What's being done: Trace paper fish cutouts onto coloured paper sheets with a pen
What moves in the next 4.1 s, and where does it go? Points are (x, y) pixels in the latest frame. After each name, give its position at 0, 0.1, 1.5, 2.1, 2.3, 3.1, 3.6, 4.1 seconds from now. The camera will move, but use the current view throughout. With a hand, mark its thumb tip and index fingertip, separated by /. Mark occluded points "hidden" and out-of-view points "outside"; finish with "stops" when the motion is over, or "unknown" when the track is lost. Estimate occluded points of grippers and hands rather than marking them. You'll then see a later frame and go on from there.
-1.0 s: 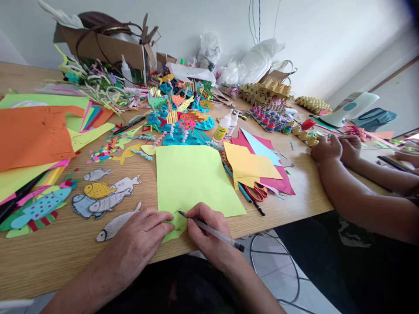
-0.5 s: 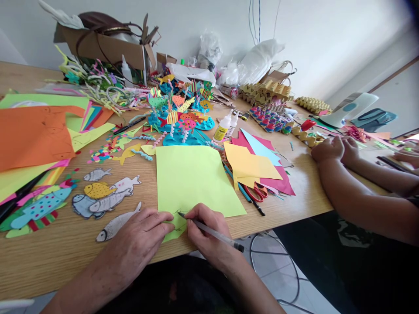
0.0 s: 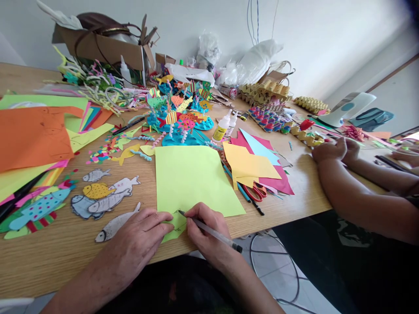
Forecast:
clear ballpoint pen with black ends: (211, 230) (211, 230) (212, 229) (211, 230) (212, 230) (211, 229) (224, 228) (203, 237)
left hand: (161, 228)/(175, 230) (161, 228)/(176, 230) (160, 229)/(175, 230) (160, 230)/(174, 230) (160, 230)/(175, 230) (161, 229)/(175, 230) (146, 233)/(163, 232) (155, 240)/(171, 237)
right hand: (189, 219)/(185, 221) (190, 219)/(186, 221) (191, 219)/(188, 222) (191, 218)/(187, 221) (192, 220)/(188, 222) (191, 219)/(188, 221) (201, 216)/(199, 219) (181, 226)/(177, 229)

